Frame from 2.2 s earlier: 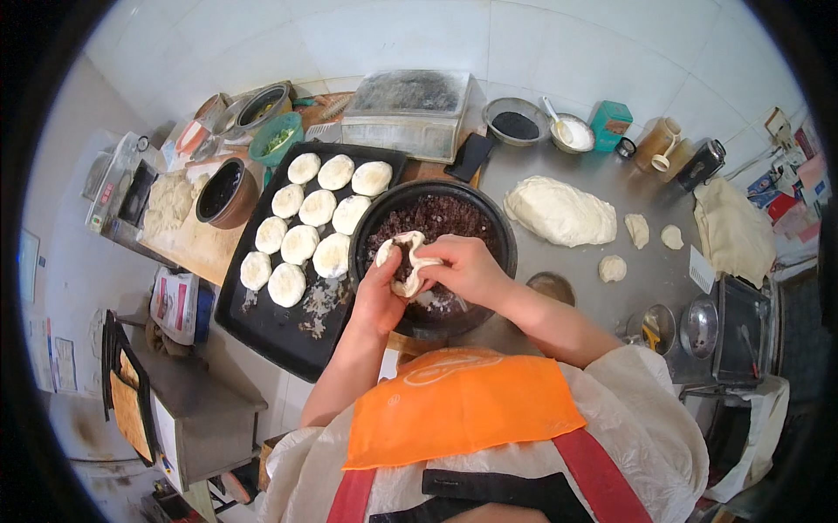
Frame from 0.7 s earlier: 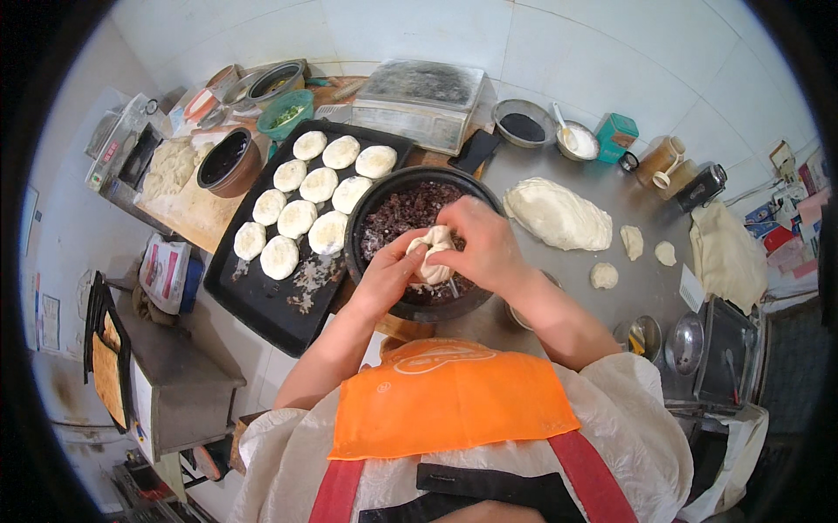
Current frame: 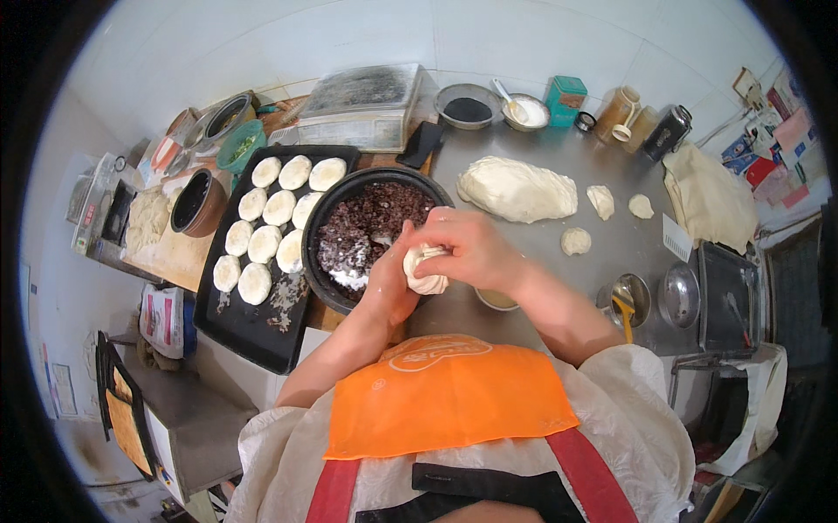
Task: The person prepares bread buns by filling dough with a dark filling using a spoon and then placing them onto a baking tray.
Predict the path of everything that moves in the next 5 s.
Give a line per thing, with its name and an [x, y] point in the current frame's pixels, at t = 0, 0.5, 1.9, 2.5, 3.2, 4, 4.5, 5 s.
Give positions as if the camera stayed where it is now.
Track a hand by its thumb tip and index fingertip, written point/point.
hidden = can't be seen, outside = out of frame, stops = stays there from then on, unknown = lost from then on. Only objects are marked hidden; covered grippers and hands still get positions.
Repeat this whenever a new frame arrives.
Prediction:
white dough bun: [426, 268] [517, 268] [285, 292] [283, 294] [293, 295] [283, 296] stops
white dough piece: [575, 241] [575, 241] [575, 241] [575, 241] [575, 241] [563, 244] [499, 239] [414, 235]
left hand: [399, 223]/[436, 229] [480, 243]/[472, 238] [233, 342]/[250, 334] [286, 316]/[271, 293] [308, 320]/[307, 292] [331, 292]/[316, 258] [500, 239]/[501, 230] [386, 194]/[394, 196]
right hand: [424, 271]/[413, 247] [511, 293]/[514, 253] [285, 307]/[279, 272] [279, 303]/[285, 270] [351, 338]/[346, 325] [560, 240]/[568, 225] [497, 206]/[502, 206] [430, 193]/[432, 200]

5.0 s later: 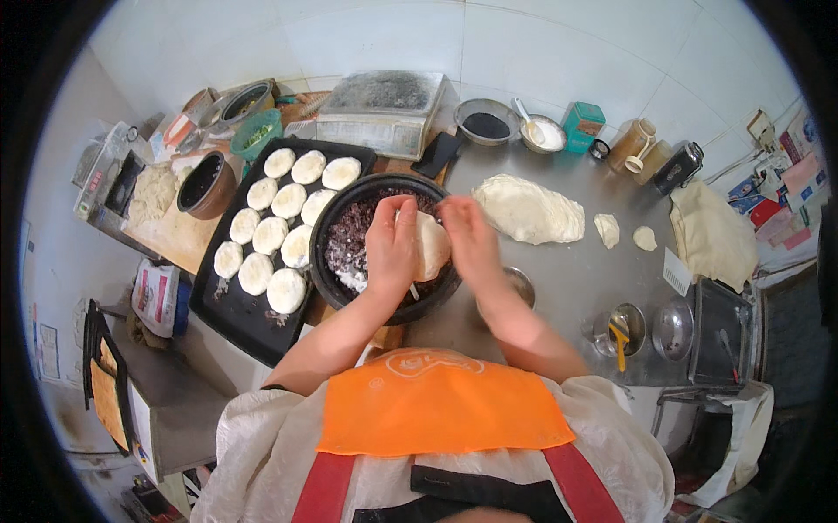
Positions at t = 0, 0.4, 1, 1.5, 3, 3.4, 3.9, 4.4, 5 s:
white dough piece: [428, 246] [418, 241] [427, 247] [396, 257] [289, 295] [296, 273] [356, 249] [341, 262] [301, 267]
metal spoon: [414, 290] [414, 290] [414, 290] [414, 290] [401, 248] [384, 231] [379, 222] [384, 247] [373, 237]
left hand: [405, 202]/[411, 205] [384, 221]/[415, 226] [362, 208]/[400, 217] [368, 214]/[391, 229] [264, 289]/[280, 275] [284, 264]/[295, 254] [327, 237]/[356, 227] [335, 248]/[343, 239] [288, 258]/[291, 247]
right hand: [448, 206]/[448, 213] [447, 189]/[424, 210] [450, 178]/[439, 213] [410, 216]/[400, 232] [409, 234]/[410, 237] [397, 221]/[393, 224] [405, 222]/[397, 214] [405, 228]/[398, 232] [373, 221]/[371, 225]

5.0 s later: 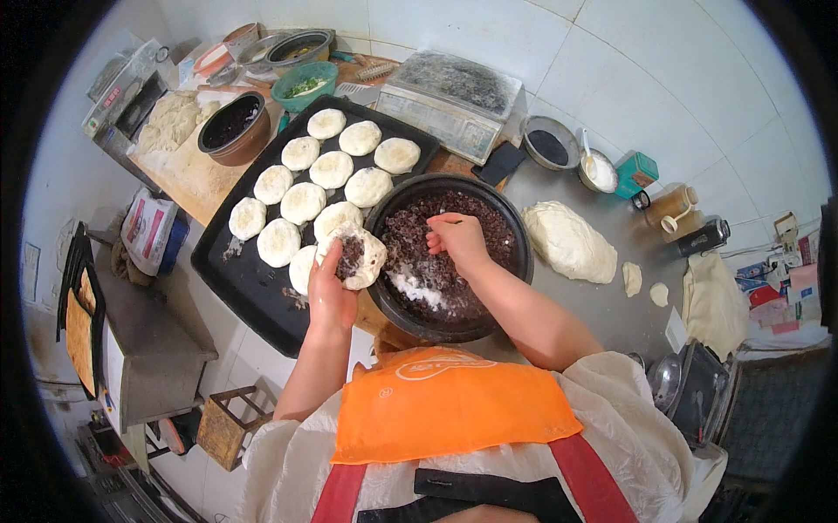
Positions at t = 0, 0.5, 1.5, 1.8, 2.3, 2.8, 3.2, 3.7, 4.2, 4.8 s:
white dough piece: [354, 258] [385, 246] [409, 251] [379, 243] [419, 244] [432, 257] [412, 246] [432, 263] [435, 256] [445, 261]
metal spoon: [427, 237] [444, 220] [467, 240] [448, 230] [443, 232] [453, 251] [482, 229] [463, 237] stops
left hand: [336, 242]/[338, 228] [363, 226]/[371, 220] [393, 223]/[409, 219] [349, 218]/[370, 213] [387, 219]/[415, 216] [403, 226]/[434, 226] [381, 218]/[411, 215] [411, 229]/[445, 234] [409, 223]/[432, 222] [422, 226]/[446, 228]
right hand: [432, 221]/[427, 223] [466, 218]/[457, 214] [489, 234]/[480, 232] [453, 221]/[449, 226] [466, 247]/[463, 235] [486, 244]/[478, 244] [506, 231]/[497, 230] [450, 278]/[450, 242] [442, 291]/[448, 264] [473, 263]/[474, 250]

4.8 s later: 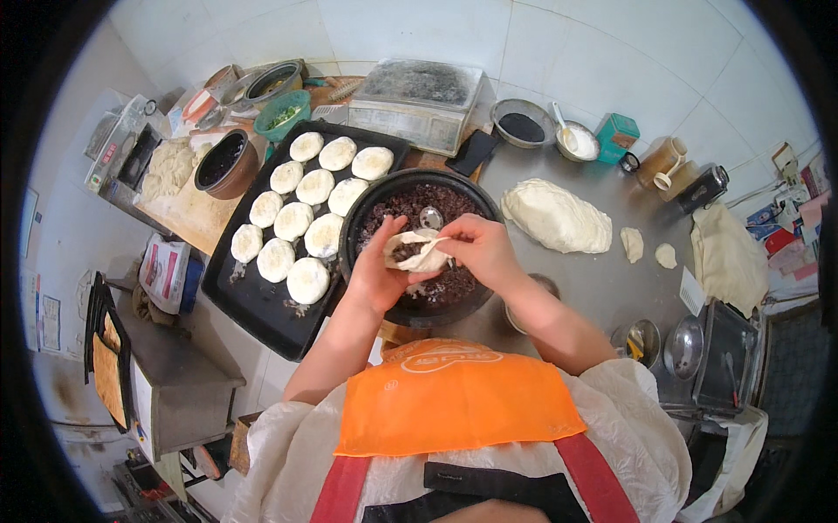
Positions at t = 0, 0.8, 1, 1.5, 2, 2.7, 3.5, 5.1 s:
white dough piece: [415, 251] [420, 239] [433, 257] [494, 272] [527, 283] [524, 306] [267, 315] [230, 280]
left hand: [387, 221]/[414, 221] [384, 218]/[416, 212] [408, 232]/[436, 223] [466, 220]/[494, 221] [515, 241]/[541, 257] [456, 322]/[473, 311] [239, 324]/[259, 309] [263, 326]/[240, 320]
right hand: [441, 248]/[441, 236] [441, 228]/[440, 226] [443, 269]/[446, 259] [516, 281]/[518, 266] [569, 308]/[591, 261] [528, 310]/[520, 286] [279, 332]/[257, 294] [228, 256]/[230, 254]

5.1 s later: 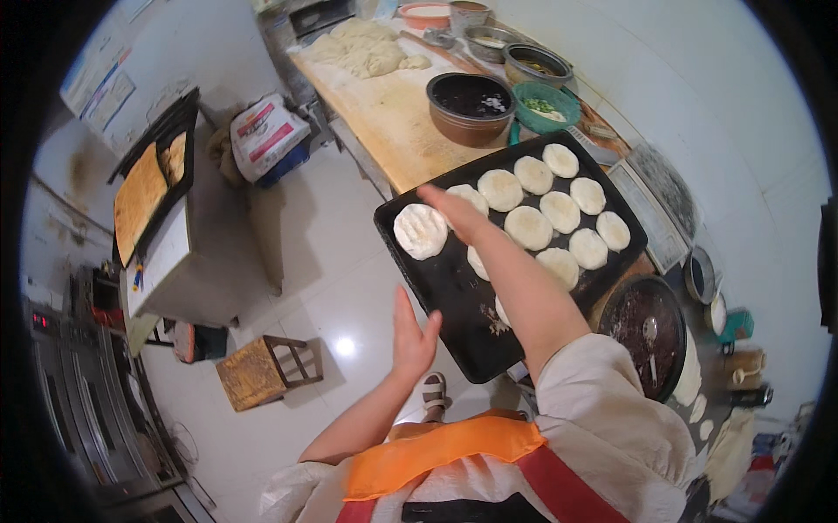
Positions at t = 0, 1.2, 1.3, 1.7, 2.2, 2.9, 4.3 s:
white dough piece: [698, 409] [698, 409] [698, 409] [698, 409] [698, 409] [692, 403] [670, 346]
left hand: [440, 313]/[406, 284] [711, 439]/[710, 422] [715, 429]/[701, 428] [707, 422]/[695, 442] [708, 417]/[704, 426] [695, 403]/[680, 401] [662, 308]/[663, 317]
right hand: [430, 202]/[422, 197] [663, 486]/[662, 486] [667, 494]/[666, 492] [677, 491]/[678, 486] [696, 443]/[719, 430] [691, 405]/[700, 392] [701, 338]/[688, 334]

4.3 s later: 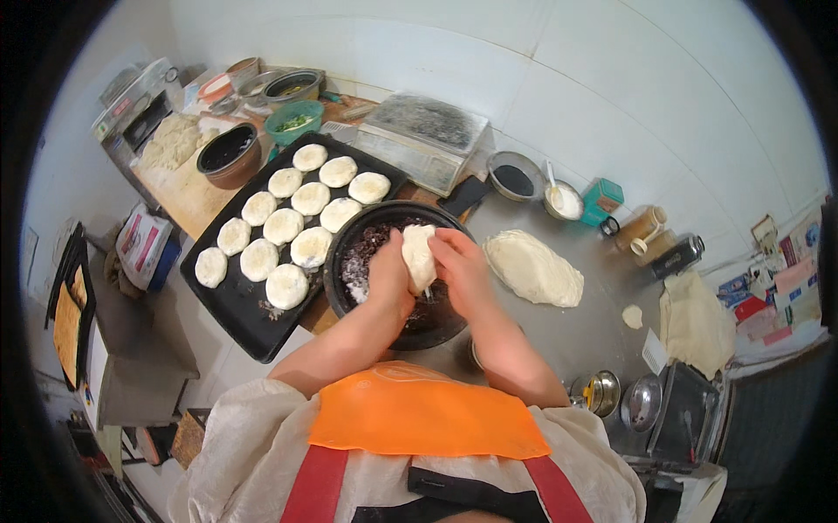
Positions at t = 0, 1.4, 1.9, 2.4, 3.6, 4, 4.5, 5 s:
white dough piece: [419, 256] [436, 253] [431, 270] [340, 234] [311, 266] [331, 269] [380, 257] [337, 250]
metal spoon: [428, 292] [428, 292] [428, 292] [428, 292] [390, 255] [392, 247] [408, 244] [434, 256]
left hand: [394, 226]/[413, 234] [400, 237]/[427, 255] [417, 235]/[423, 252] [343, 228]/[352, 224] [312, 267]/[311, 250] [321, 251]/[329, 250] [351, 239]/[381, 233] [331, 231]/[338, 224]
right hand: [452, 229]/[442, 234] [462, 207]/[440, 220] [456, 213]/[441, 237] [436, 303]/[443, 274] [389, 242]/[386, 248] [407, 235]/[399, 239] [427, 241]/[419, 238] [436, 248]/[430, 250]

